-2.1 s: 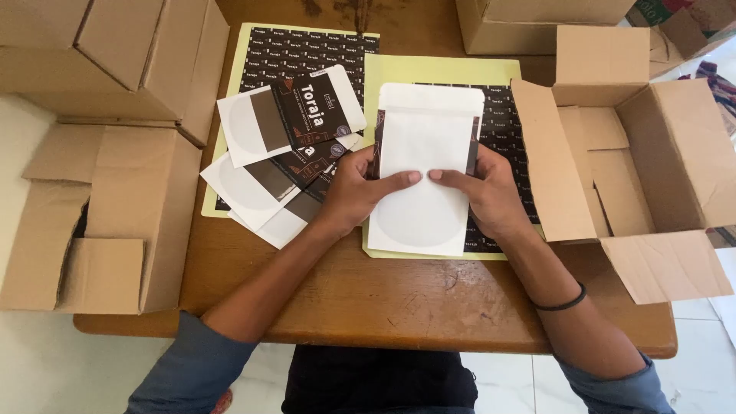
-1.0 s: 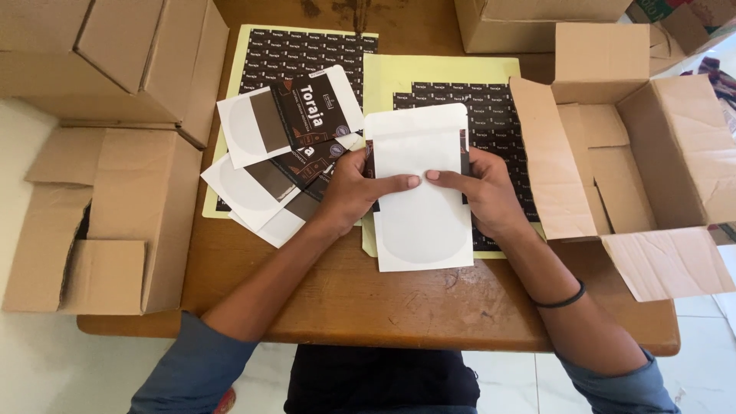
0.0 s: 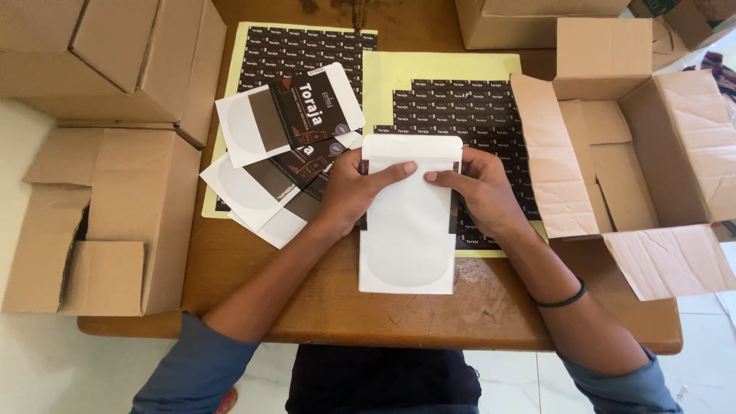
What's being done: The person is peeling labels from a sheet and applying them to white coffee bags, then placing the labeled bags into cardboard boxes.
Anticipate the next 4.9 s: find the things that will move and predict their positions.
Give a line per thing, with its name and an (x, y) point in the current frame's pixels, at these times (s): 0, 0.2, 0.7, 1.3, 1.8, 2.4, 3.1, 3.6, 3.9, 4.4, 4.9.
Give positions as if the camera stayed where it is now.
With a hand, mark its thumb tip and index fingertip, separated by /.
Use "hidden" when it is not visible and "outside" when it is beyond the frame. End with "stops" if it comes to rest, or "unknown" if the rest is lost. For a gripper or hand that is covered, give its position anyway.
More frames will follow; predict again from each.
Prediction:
white Toraja coffee bag: (409, 214) (411, 219) (416, 216) (419, 213) (420, 208) (419, 195) (415, 173) (420, 160) (424, 147) (414, 140) (399, 126)
left hand: (416, 165)/(403, 162) (413, 161)/(405, 163) (414, 159)/(406, 158) (406, 158)/(399, 154) (387, 151)/(384, 158) (371, 139)/(382, 141) (372, 134)/(379, 166) (374, 136)/(379, 176) (381, 143)/(387, 175) (405, 153)/(398, 169) (365, 136)/(375, 166)
right hand: (423, 172)/(422, 161) (420, 167)/(418, 160) (432, 160)/(425, 158) (431, 157)/(432, 150) (434, 152)/(438, 143) (460, 139)/(452, 148) (419, 163)/(416, 173) (419, 163)/(418, 170) (422, 156)/(421, 165) (458, 148)/(446, 157) (438, 162)/(429, 177)

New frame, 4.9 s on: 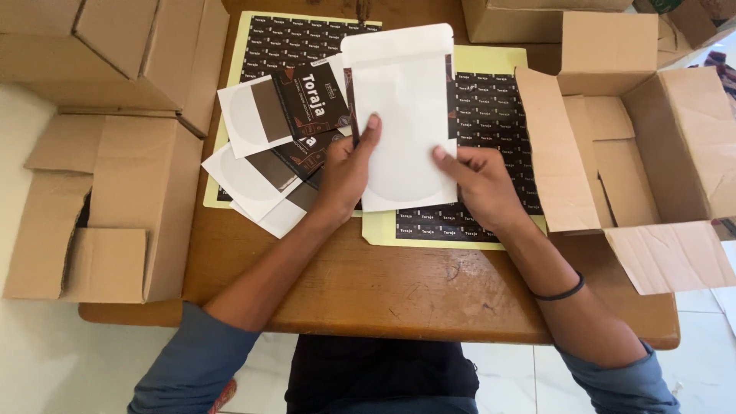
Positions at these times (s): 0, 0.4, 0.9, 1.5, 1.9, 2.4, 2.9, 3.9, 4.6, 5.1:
white Toraja coffee bag: (404, 118) (408, 81) (410, 65) (530, 130) (595, 183) (567, 171) (485, 152) (583, 145) stops
open cardboard box: (629, 154) (629, 154) (629, 154) (629, 154) (645, 154) (546, 153) (498, 156) (510, 155) (610, 138) (609, 140)
left hand: (370, 127)/(379, 158) (390, 151)/(391, 134) (394, 157)/(379, 108) (485, 195)/(482, 184) (574, 176)/(551, 187) (472, 167)/(469, 156) (416, 175)/(423, 133) (425, 177)/(424, 135) (446, 162)/(446, 134) (325, 98)/(325, 83)
right hand: (443, 155)/(433, 170) (434, 158)/(432, 141) (507, 114)/(445, 121) (538, 222)/(545, 215) (732, 270)/(716, 222) (681, 225)/(667, 193) (529, 202)/(525, 171) (459, 262)/(477, 212) (539, 233)/(548, 193) (403, 192)/(409, 162)

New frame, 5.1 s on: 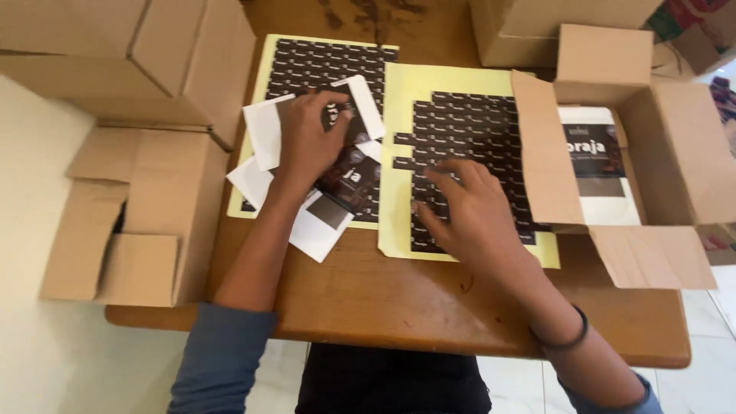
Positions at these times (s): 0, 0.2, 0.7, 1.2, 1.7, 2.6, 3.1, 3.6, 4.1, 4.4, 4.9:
white Toraja coffee bag: (314, 122) (314, 121) (316, 117) (376, 149) (410, 198) (420, 222) (422, 220) (424, 218) (423, 214) stops
left hand: (346, 115)/(346, 101) (309, 113)/(300, 94) (326, 119)/(288, 90) (369, 129)/(350, 133) (408, 147)/(395, 154) (423, 163)/(417, 168) (422, 157)/(408, 163) (419, 156)/(407, 163) (419, 155)/(409, 159) (417, 151)/(410, 154) (412, 150)/(405, 155)
right hand: (419, 205)/(425, 176) (391, 165)/(406, 140) (367, 137)/(375, 113) (444, 125)/(441, 118) (415, 175)/(422, 178) (421, 168)/(428, 171) (425, 165)/(429, 167) (428, 163)/(433, 167) (434, 158)/(435, 159) (439, 153)/(441, 159) (449, 151)/(448, 157)

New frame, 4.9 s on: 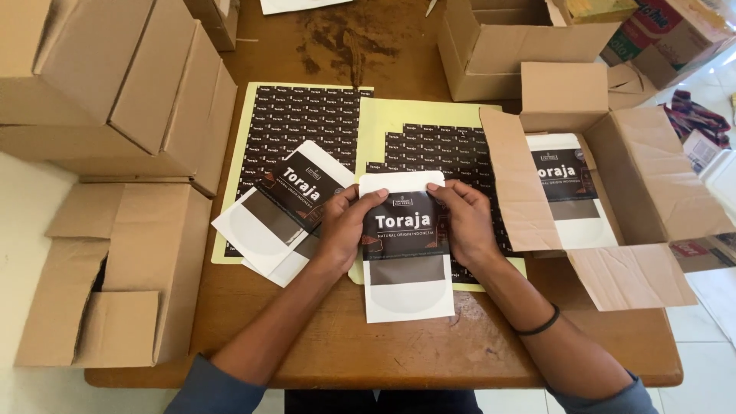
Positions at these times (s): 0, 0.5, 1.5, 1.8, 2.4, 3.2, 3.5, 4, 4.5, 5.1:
left hand: (390, 189)/(384, 194) (376, 176)/(386, 210) (381, 172)/(388, 216) (378, 172)/(384, 218) (400, 178)/(395, 219) (410, 196)/(400, 207) (408, 201)/(399, 203) (409, 200)/(399, 203) (407, 199)/(397, 202) (401, 197)/(394, 204)
right hand: (427, 185)/(427, 191) (428, 182)/(418, 193) (424, 185)/(414, 199) (424, 183)/(413, 200) (423, 186)/(414, 205) (421, 188)/(415, 209) (412, 195)/(412, 209) (416, 196)/(414, 205) (409, 198)/(411, 207) (409, 196)/(411, 205)

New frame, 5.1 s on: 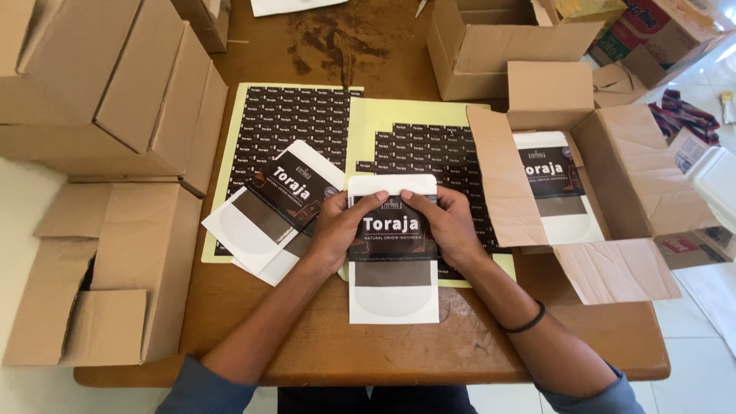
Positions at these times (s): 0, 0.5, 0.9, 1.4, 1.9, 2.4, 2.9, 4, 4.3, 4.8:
left hand: (388, 193)/(383, 201) (389, 195)/(381, 199) (396, 197)/(387, 202) (398, 196)/(388, 201) (389, 192)/(382, 200) (384, 189)/(379, 192) (355, 182)/(365, 200) (356, 179)/(363, 216) stops
right hand: (397, 193)/(400, 202) (393, 198)/(398, 206) (394, 199)/(399, 205) (398, 194)/(403, 199) (403, 196)/(404, 197) (404, 190)/(407, 190) (408, 184)/(408, 183) (423, 176)/(409, 192) (422, 173)/(406, 194) (415, 181)/(406, 203)

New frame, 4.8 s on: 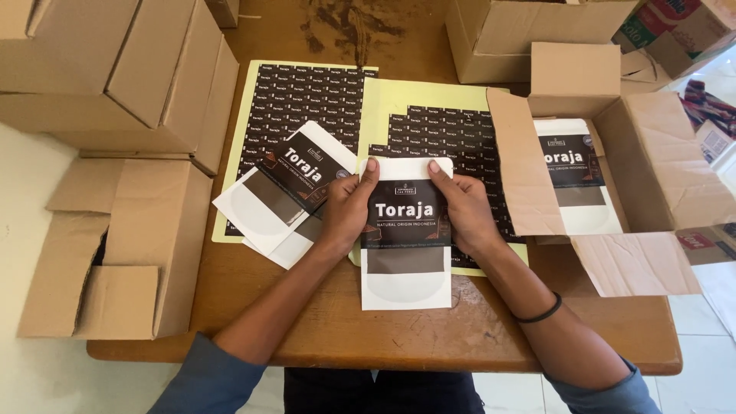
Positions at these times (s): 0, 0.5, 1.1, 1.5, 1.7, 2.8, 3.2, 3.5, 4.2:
left hand: (368, 164)/(373, 205) (372, 164)/(375, 204) (380, 167)/(383, 209) (389, 173)/(384, 212) (390, 173)/(385, 210) (408, 184)/(401, 185) (408, 185)/(401, 187) (408, 186)/(401, 188) (410, 189)/(401, 179)
right hand: (430, 167)/(419, 189) (430, 170)/(421, 191) (423, 168)/(416, 193) (416, 175)/(415, 192) (413, 175)/(415, 187) (409, 182)/(416, 189) (409, 187)/(416, 192) (409, 191)/(415, 186) (410, 192)/(419, 166)

